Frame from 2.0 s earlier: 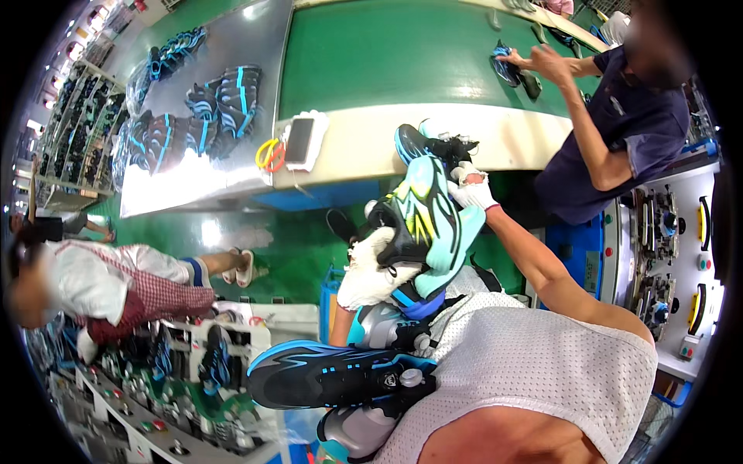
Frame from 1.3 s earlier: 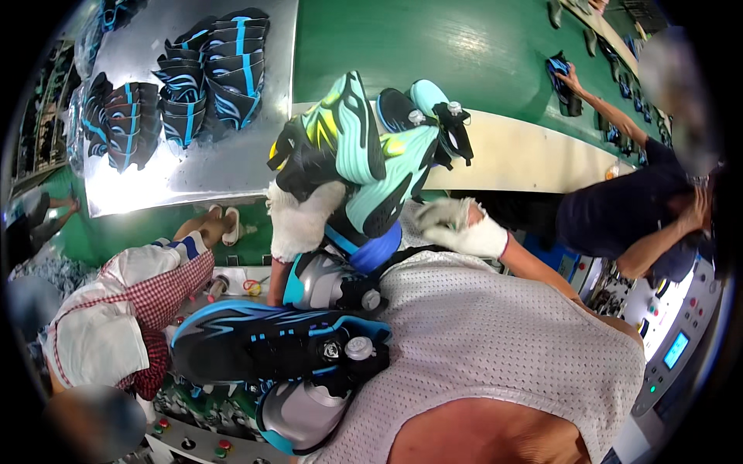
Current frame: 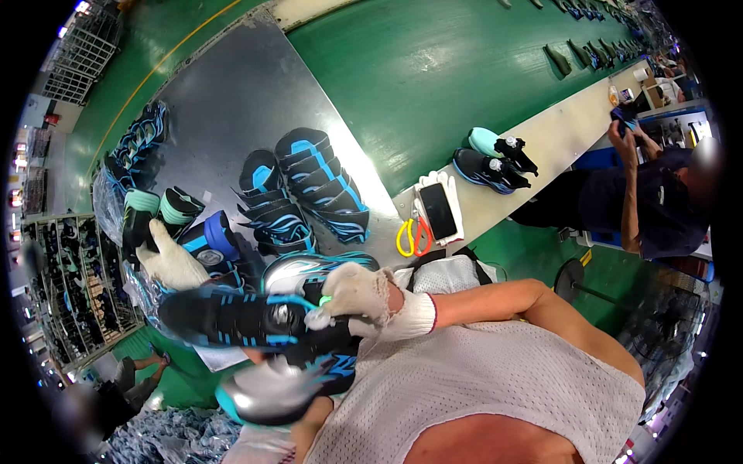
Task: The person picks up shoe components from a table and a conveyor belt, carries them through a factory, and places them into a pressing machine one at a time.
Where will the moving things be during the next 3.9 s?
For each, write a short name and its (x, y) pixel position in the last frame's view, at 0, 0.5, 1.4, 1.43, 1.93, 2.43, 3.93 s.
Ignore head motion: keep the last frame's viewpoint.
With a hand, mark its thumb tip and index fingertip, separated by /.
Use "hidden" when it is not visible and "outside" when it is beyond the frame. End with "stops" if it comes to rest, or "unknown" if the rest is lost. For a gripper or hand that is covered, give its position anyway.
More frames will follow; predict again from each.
pair of mint-and-black sneakers: (160, 215) (221, 174) stops
large black-and-blue sneaker with dial: (250, 319) (290, 183) (290, 183) (290, 183) (284, 178) (374, 223) (379, 258)
silver-toed sneaker with teal sole: (282, 386) (311, 287) (287, 298) (285, 300) (285, 311) stops
silver-toed sneaker with teal sole: (308, 274) (300, 247) (326, 277) (326, 277) (326, 277) (326, 277) (337, 310)
left hand: (151, 224)/(145, 229) (230, 193)/(218, 187) (300, 317)/(290, 320) (303, 318)/(290, 321) (339, 315)/(318, 325) (396, 318)/(375, 329) (343, 300)/(312, 305)
right hand: (346, 321)/(320, 312) (342, 250)/(342, 245) (330, 211)/(332, 175) (324, 210)/(326, 171) (309, 193)/(312, 171) (441, 234)/(431, 212) (394, 310)/(393, 297)

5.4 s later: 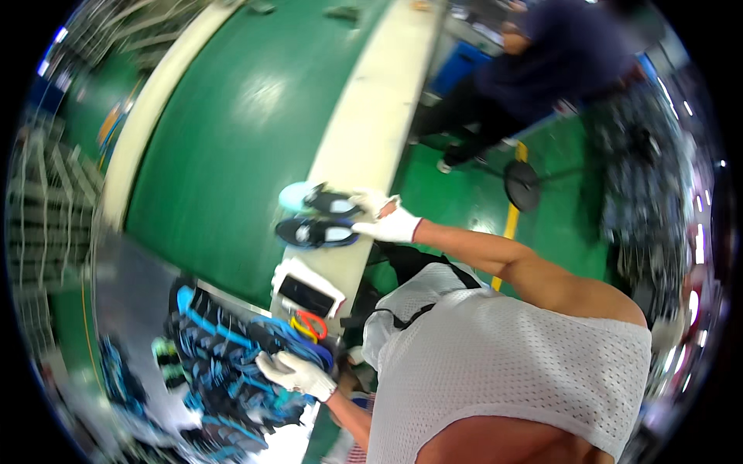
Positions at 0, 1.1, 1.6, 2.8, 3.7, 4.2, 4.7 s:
left hand: (278, 354)/(260, 356) (465, 151)/(456, 145) (487, 142)/(476, 138) (574, 219)/(565, 213) (600, 160)/(592, 158) (597, 107)/(591, 106) (587, 69)/(582, 70)
right hand: (356, 230)/(352, 199) (586, 185)/(583, 179) (675, 176)/(674, 170) (620, 249)/(617, 249) (619, 178)/(619, 180) (614, 165)/(614, 165) (600, 109)/(600, 111)

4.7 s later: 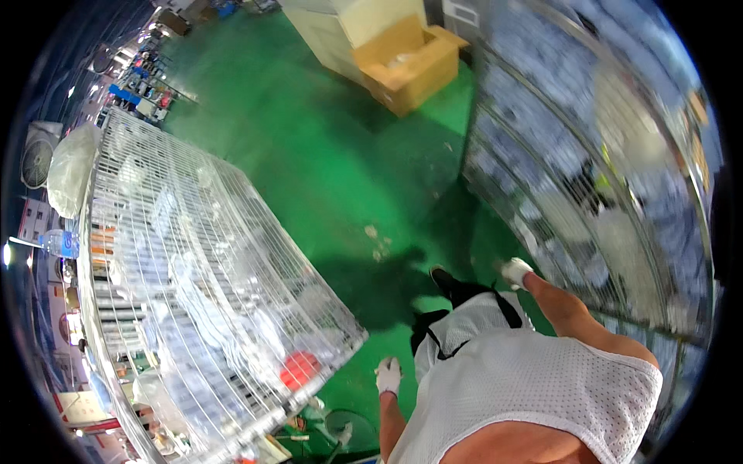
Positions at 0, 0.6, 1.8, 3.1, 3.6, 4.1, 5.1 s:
left hand: (394, 363)/(392, 363) (282, 201)/(283, 206) (198, 82)/(198, 88) (174, 71)/(174, 74) (183, 71)/(183, 74) (170, 67)/(170, 69) (172, 54)/(172, 57)
right hand: (505, 278)/(509, 279) (166, 83)/(160, 81) (228, 39)/(231, 42) (220, 42)/(220, 43) (197, 37)/(200, 37) (196, 44)/(197, 44) (192, 36)/(192, 36)

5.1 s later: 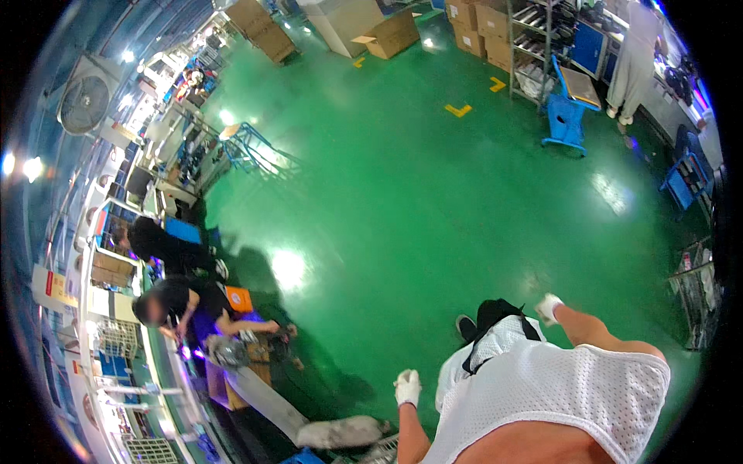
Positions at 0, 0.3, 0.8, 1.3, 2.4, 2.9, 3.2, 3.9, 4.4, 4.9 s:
left hand: (413, 372)/(410, 372) (341, 275)/(338, 277) (332, 251)/(331, 257) (254, 156)/(256, 162) (230, 112)/(232, 117) (227, 107)/(228, 111) (225, 105)/(225, 109) (218, 88)/(219, 92) (216, 81)/(216, 85) (217, 72)/(217, 75)
right hand: (546, 322)/(545, 319) (503, 294)/(504, 294) (352, 119)/(353, 122) (347, 145)/(349, 148) (281, 90)/(283, 91) (250, 75)/(251, 75) (250, 76)/(250, 75) (242, 67)/(242, 66) (241, 67)/(242, 68) (240, 61)/(241, 62)

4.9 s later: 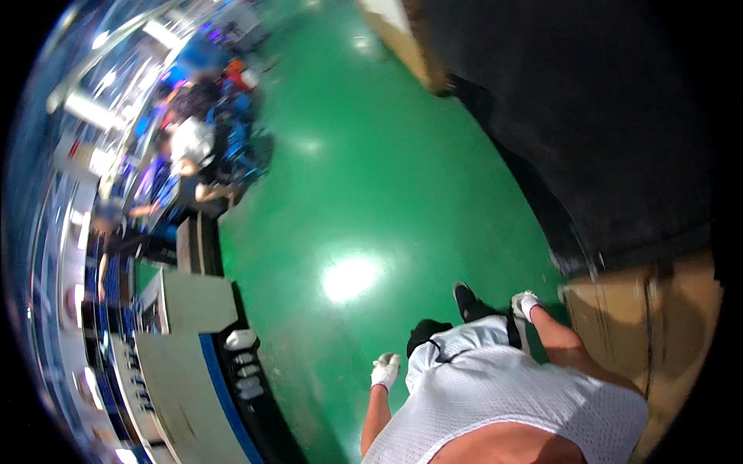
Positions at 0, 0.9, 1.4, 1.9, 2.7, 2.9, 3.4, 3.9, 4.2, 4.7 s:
bunch of four sneakers, three mint and one blue: hidden (109, 359) (109, 359) (109, 359) (109, 359) (109, 359) (109, 359) (169, 287) (171, 296) (176, 282)
left hand: (397, 355)/(394, 354) (326, 188)/(325, 198) (301, 240)/(308, 254) (237, 260)/(242, 271) (163, 287)/(165, 295) (155, 291)/(156, 299) (132, 313)/(132, 320) (119, 307)/(125, 298) (128, 306)/(132, 299) (139, 303)/(141, 295)
right hand: (512, 299)/(510, 298) (434, 149)/(433, 152) (311, 141)/(311, 140) (232, 198)/(238, 198) (168, 260)/(173, 260) (158, 268)/(163, 268) (127, 269)/(130, 278) (122, 256)/(124, 266) (121, 257)/(124, 261) (132, 251)/(131, 260)

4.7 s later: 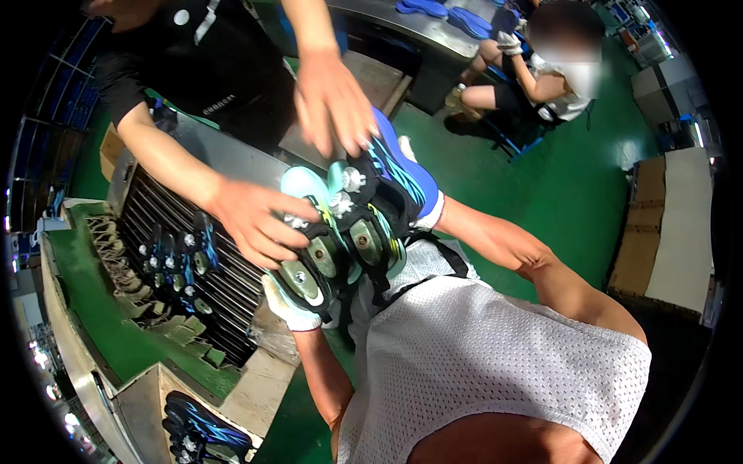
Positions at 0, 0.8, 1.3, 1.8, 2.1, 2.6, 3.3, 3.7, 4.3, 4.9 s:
bunch of four sneakers, three mint and one blue: (348, 226) (339, 463) (408, 315) (418, 320) (426, 322) (486, 371) (502, 378) (502, 383) (497, 385) (512, 392)
left hand: (261, 280)/(277, 250) outside (398, 401)/(396, 377) (390, 390)/(397, 364) (390, 384)/(401, 358) (444, 397)/(450, 375) (463, 405)/(471, 380) (464, 408)/(474, 383) (453, 398)/(465, 387) (463, 402)/(471, 388)
right hand: (398, 147)/(351, 150) (438, 412)/(380, 431) (492, 313)/(465, 335) (514, 331)/(484, 342) (520, 341)/(496, 344) (557, 378)/(541, 375) (564, 381)/(551, 378) (561, 384)/(550, 379) (562, 391)/(550, 387) (575, 397)/(564, 394)

